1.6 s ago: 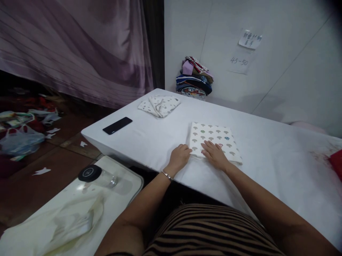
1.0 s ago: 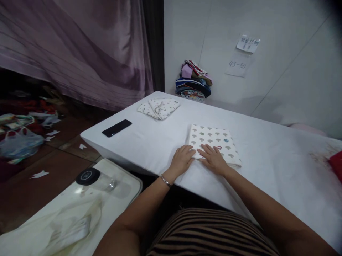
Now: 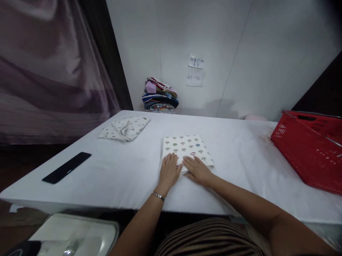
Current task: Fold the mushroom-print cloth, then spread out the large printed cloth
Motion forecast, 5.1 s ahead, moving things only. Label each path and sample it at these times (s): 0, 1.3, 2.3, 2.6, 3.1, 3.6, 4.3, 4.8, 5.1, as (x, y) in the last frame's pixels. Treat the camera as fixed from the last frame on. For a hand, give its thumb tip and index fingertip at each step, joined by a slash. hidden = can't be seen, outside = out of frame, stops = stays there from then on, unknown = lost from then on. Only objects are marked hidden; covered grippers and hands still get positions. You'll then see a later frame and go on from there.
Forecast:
folded white mushroom-print cloth: (185, 151) (191, 155) (191, 155) (191, 155) (190, 155) (192, 155) (190, 156) (190, 156) (199, 156)
left hand: (181, 163)/(178, 155) (183, 165)/(180, 158) (180, 150)/(171, 145) (183, 141)/(173, 139) (179, 142)/(171, 139) (181, 143)/(173, 140) (175, 159)/(172, 153) (172, 169)/(168, 165) (181, 175)/(178, 168)
right hand: (185, 173)/(181, 161) (209, 158)/(210, 157) (197, 138)/(201, 138) (197, 134)/(200, 140) (196, 135)/(200, 139) (204, 146)/(207, 145) (205, 154)/(208, 150) unknown

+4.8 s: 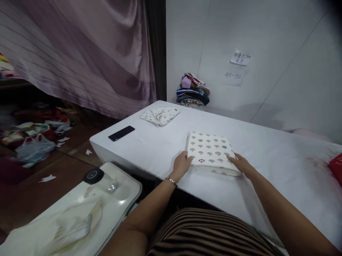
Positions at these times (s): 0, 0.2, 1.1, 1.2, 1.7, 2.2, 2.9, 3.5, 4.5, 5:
folded white mushroom-print cloth: (211, 151) (220, 155) (220, 155) (219, 154) (219, 154) (220, 155) (218, 156) (222, 154) (222, 151) (222, 151)
left hand: (192, 157)/(188, 153) (199, 165)/(197, 159) (205, 175)/(204, 174) (204, 174)/(203, 176) (204, 169)/(203, 174) (198, 148)/(196, 149) (201, 146)/(195, 142) (196, 146)/(192, 143) (196, 148)/(199, 144) (197, 148)/(203, 148)

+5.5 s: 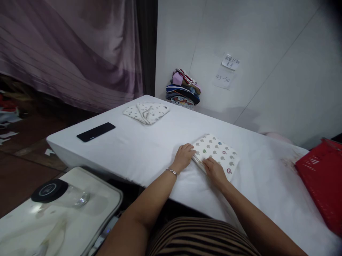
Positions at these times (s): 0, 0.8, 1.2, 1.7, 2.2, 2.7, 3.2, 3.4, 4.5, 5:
left hand: (192, 154)/(198, 153) (193, 153)/(196, 152) (191, 153)/(196, 153) (192, 155)/(197, 153) (195, 156)/(199, 155) (193, 160)/(200, 156) (196, 159)/(201, 157) (197, 160)/(202, 157) (200, 161)/(202, 161) (205, 163)/(202, 166)
right hand: (204, 163)/(202, 166) (205, 166)/(202, 164) (205, 166)/(201, 163) (204, 167)/(201, 165) (209, 168)/(204, 163) (205, 171)/(203, 163) (208, 169)/(205, 167) (209, 169)/(205, 166) (221, 164)/(218, 158) (214, 161)/(211, 155)

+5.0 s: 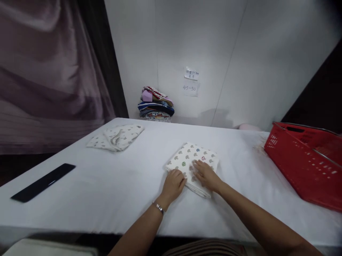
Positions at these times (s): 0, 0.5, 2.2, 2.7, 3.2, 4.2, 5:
folded white mushroom-print cloth: (193, 166) (195, 167) (202, 176) (204, 176) (191, 169) (178, 166) (179, 168)
left hand: (186, 178)/(184, 183) (183, 173)/(182, 177) (182, 172)/(172, 165) (186, 174)/(174, 167) (172, 158)/(158, 152) (147, 181)/(146, 177) (150, 188)/(151, 186)
right hand: (195, 172)/(191, 166) (177, 163)/(176, 155) (214, 165)/(214, 168) (217, 169)/(215, 170) (206, 165)/(205, 164) (190, 186)/(185, 180) (174, 183)/(168, 181)

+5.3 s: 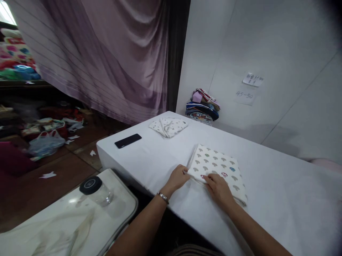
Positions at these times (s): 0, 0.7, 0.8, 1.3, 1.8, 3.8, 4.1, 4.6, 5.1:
left hand: (188, 176)/(189, 174) (193, 167)/(190, 170) (193, 167)/(190, 171) (194, 163)/(194, 163) (200, 172)/(202, 164) (193, 161)/(191, 165) (192, 162)/(191, 164) (192, 162)/(191, 162) (190, 162)/(190, 159)
right hand: (207, 183)/(202, 178) (202, 181)/(197, 177) (202, 181)/(197, 177) (201, 174)/(198, 167) (196, 153)/(198, 147) (198, 149)/(195, 149) (197, 149)/(194, 149) (197, 149)/(194, 151) (198, 150)/(197, 144)

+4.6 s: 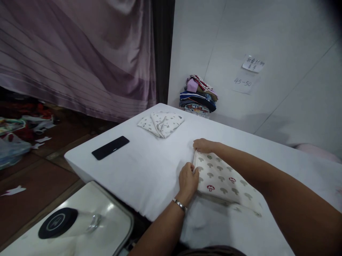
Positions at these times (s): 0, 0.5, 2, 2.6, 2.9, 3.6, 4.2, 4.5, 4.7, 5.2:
folded white mushroom-print cloth: (222, 178) (222, 179) (219, 170) (222, 174) (221, 172) (221, 175) (223, 174) (225, 175) (231, 176) (232, 179)
left hand: (195, 169)/(194, 170) (193, 170)/(193, 166) (201, 167)/(203, 163) (209, 169)/(204, 159) (208, 169)/(200, 158) (207, 169)/(198, 157) (206, 166)/(200, 158) (217, 198)/(216, 179) (220, 202)/(224, 187) (230, 210)/(241, 198)
right hand: (198, 150)/(195, 153) (199, 153)/(197, 144) (239, 169)/(240, 163) (231, 166)/(233, 157) (214, 156)/(215, 148) (199, 154)/(198, 147) (254, 186)/(253, 180) (247, 184)/(246, 175) (253, 189)/(255, 180) (265, 200)/(263, 192)

